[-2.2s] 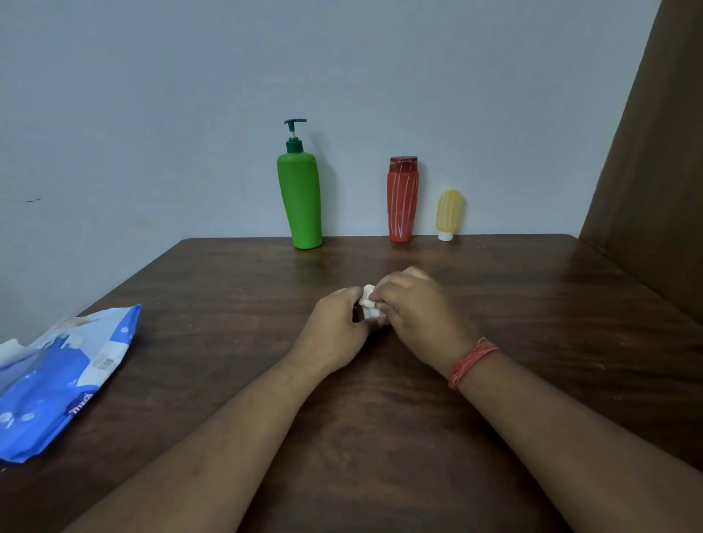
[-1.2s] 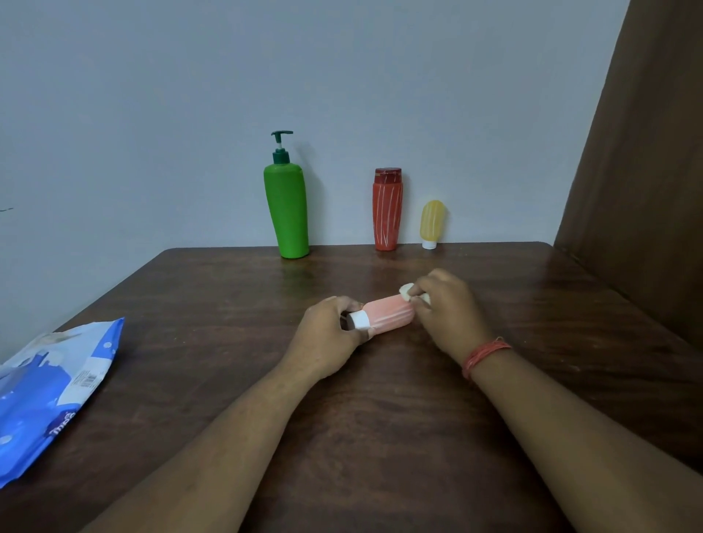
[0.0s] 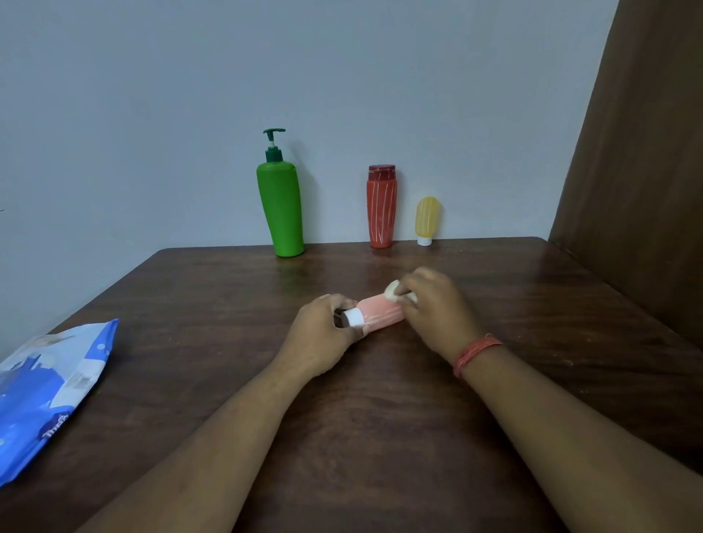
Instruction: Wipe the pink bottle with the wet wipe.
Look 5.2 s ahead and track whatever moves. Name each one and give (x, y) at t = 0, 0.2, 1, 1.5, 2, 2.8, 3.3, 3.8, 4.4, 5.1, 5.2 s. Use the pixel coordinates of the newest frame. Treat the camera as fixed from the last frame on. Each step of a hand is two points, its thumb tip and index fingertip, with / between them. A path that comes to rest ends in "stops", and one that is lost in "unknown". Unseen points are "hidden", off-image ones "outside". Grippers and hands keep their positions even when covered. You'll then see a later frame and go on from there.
small pink bottle with white cap: (377, 313) (369, 316) (367, 296) (373, 283) (380, 291) (375, 293) (364, 278) (363, 277) (369, 277) (365, 283) (374, 287)
white wet wipe: (397, 291) (372, 295) (386, 287) (357, 292) (405, 266) (355, 287) (357, 281) (358, 292) (376, 281) (375, 285) (388, 275)
left hand: (365, 328)/(356, 307) (366, 327)/(357, 308) (359, 310)/(354, 298) (366, 312)/(358, 300) (370, 317)/(359, 306) (368, 316)/(356, 308) (352, 305)/(347, 301) (358, 305)/(350, 303) (364, 310)/(353, 307) (368, 316)/(348, 311) (373, 320)/(354, 313)
right hand: (405, 302)/(399, 298) (380, 310)/(373, 305) (385, 293)/(383, 291) (365, 314)/(361, 308) (412, 274)/(406, 268) (371, 321)/(355, 305) (368, 305)/(358, 297) (366, 304)/(355, 294) (388, 286)/(379, 276) (384, 289)/(376, 281) (394, 276)/(388, 270)

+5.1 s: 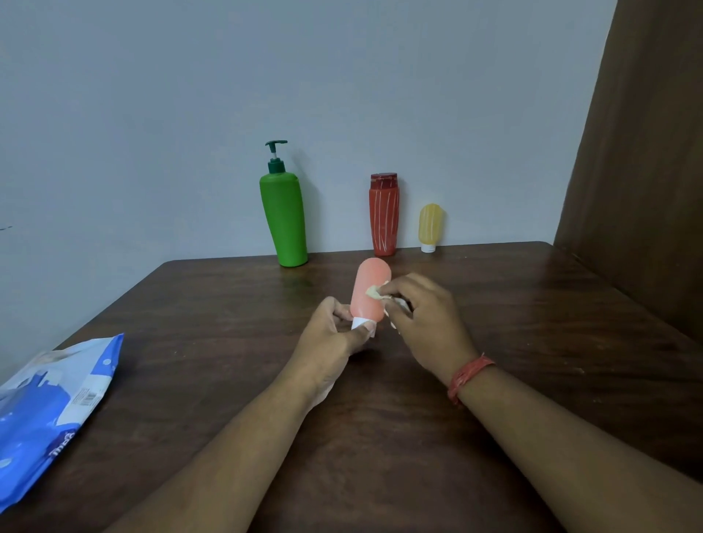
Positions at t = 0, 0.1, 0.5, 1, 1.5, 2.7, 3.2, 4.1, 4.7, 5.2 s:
small pink bottle with white cap: (370, 292) (379, 296) (376, 294) (386, 298) (382, 297) (377, 293) (391, 300) (385, 288) (362, 282) (369, 285)
white wet wipe: (380, 295) (392, 284) (381, 291) (405, 278) (404, 283) (406, 303) (424, 289) (406, 295) (384, 312) (386, 320)
left hand: (374, 325)/(353, 321) (379, 330)/(359, 323) (377, 327)/(357, 321) (383, 333)/(363, 324) (379, 329)/(359, 321) (374, 324)/(361, 320) (376, 330)/(366, 323) (354, 301)/(372, 309) (328, 292)/(364, 314) (339, 291)/(365, 296)
right hand: (389, 298)/(381, 291) (399, 285)/(393, 279) (391, 292)/(383, 286) (409, 280)/(404, 274) (405, 286)/(401, 279) (399, 281)/(400, 277) (422, 270)/(413, 256) (405, 277)/(392, 262) (378, 294)/(376, 293) (379, 299)/(377, 303)

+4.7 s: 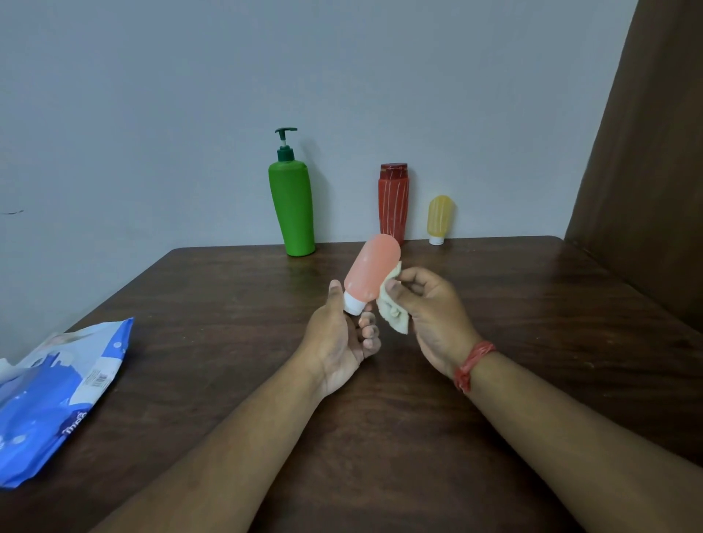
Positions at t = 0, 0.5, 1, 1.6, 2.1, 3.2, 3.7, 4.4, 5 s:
small pink bottle with white cap: (371, 271) (379, 275) (370, 265) (376, 273) (384, 275) (399, 296) (390, 302) (390, 293) (385, 290)
white wet wipe: (393, 302) (395, 311) (395, 305) (377, 298) (373, 293) (419, 271) (387, 291) (383, 281) (380, 280)
left hand: (337, 282)/(373, 304) (349, 280)/(374, 287) (370, 296)/(389, 295) (362, 291)/(368, 299) (365, 294)/(374, 304) (376, 314)/(376, 298) (377, 315)/(373, 303) (368, 288)/(373, 305) (372, 293)/(369, 297)
right hand: (388, 284)/(385, 283) (388, 289)/(386, 294) (387, 287)/(388, 291) (377, 300)/(379, 299) (383, 295)/(379, 292) (425, 275)/(419, 269) (395, 293)/(387, 289) (396, 285)/(388, 283) (395, 280)/(389, 278)

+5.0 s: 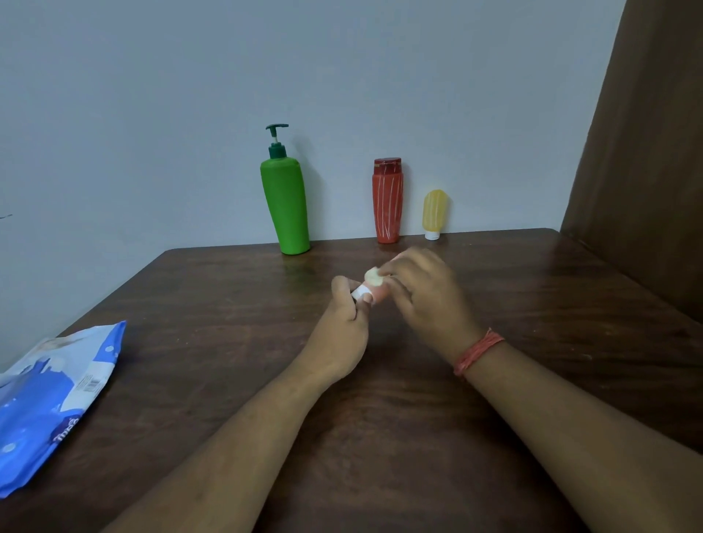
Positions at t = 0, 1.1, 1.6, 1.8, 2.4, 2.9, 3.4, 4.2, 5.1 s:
small pink bottle with white cap: (380, 287) (379, 281) (380, 281) (392, 281) (394, 288) (397, 280) (393, 264) (386, 268) (375, 264)
white wet wipe: (375, 277) (396, 278) (394, 262) (421, 255) (414, 260) (434, 259) (408, 304) (424, 266) (403, 287)
left hand: (368, 289)/(365, 294) (365, 299)/(363, 284) (365, 289)/(359, 278) (370, 292)/(364, 282) (366, 293)/(370, 301) (361, 288)/(370, 303) (363, 283)/(387, 290) (355, 287)/(374, 295) (358, 288)/(380, 294)
right hand: (390, 276)/(384, 274) (392, 281)/(383, 277) (402, 269)/(392, 259) (431, 255)/(423, 247) (412, 262)/(404, 254) (434, 252)/(427, 251) (398, 277)/(378, 266) (422, 248)/(414, 246) (397, 267)/(388, 267)

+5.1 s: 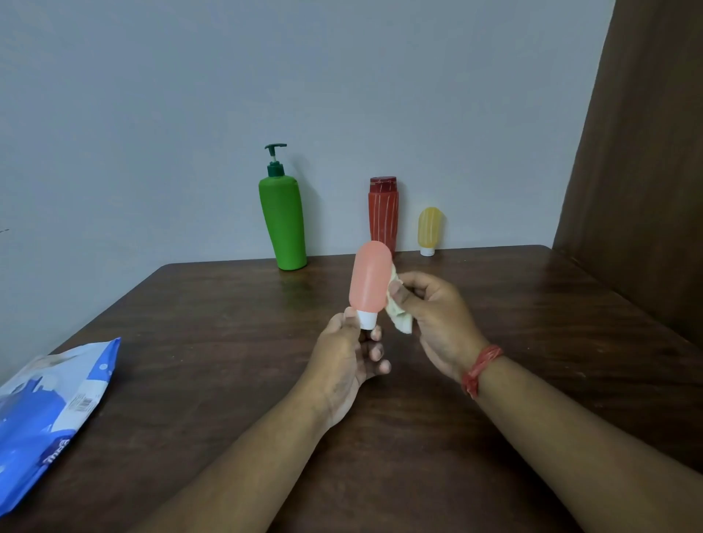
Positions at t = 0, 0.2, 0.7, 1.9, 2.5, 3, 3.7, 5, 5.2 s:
small pink bottle with white cap: (370, 281) (362, 279) (374, 276) (361, 272) (357, 285) (348, 300) (336, 277) (340, 234) (338, 237)
white wet wipe: (398, 304) (387, 320) (378, 328) (374, 324) (382, 317) (386, 311) (420, 294) stops
left hand: (353, 306)/(374, 311) (345, 302)/(368, 309) (369, 307)/(367, 298) (366, 301)/(366, 307) (362, 313)/(361, 319) (356, 330)/(334, 316) (351, 299)/(325, 290) (362, 258)/(339, 252) (382, 256)/(361, 242)
right hand: (392, 285)/(383, 285) (377, 299)/(371, 305) (375, 311)/(361, 308) (376, 302)/(362, 299) (382, 309)/(377, 301) (393, 305)/(386, 295) (430, 294)/(421, 272) (424, 281)/(416, 267) (425, 281)/(417, 266)

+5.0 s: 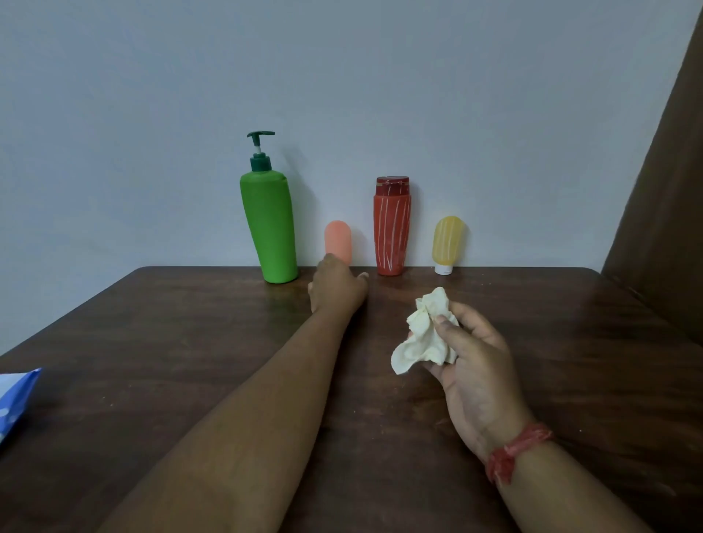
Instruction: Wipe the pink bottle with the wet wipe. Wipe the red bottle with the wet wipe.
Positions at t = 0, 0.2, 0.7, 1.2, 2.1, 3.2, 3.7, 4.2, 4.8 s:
white wet wipe: (426, 333) (425, 332) (424, 330) (419, 332) (387, 348) (370, 356) (370, 351) (394, 340) (452, 307)
red bottle with white stripes: (391, 226) (391, 226) (393, 225) (374, 256) (352, 342) (324, 331) (336, 336) (352, 348) (395, 363)
left hand: (364, 274)/(337, 265) (388, 273)/(363, 255) (401, 267)/(381, 250) (395, 307)/(387, 287) (368, 376)/(358, 336) (342, 352)/(358, 330) (350, 355)/(363, 334) (356, 368)/(366, 340) (385, 389)/(378, 344)
right hand: (436, 319)/(426, 300) (437, 319)/(428, 298) (432, 321)/(436, 304) (453, 302)/(415, 313) (401, 342)/(387, 335) (373, 354)/(369, 346) (371, 347)/(372, 343) (393, 335)/(397, 334) (452, 297)/(456, 294)

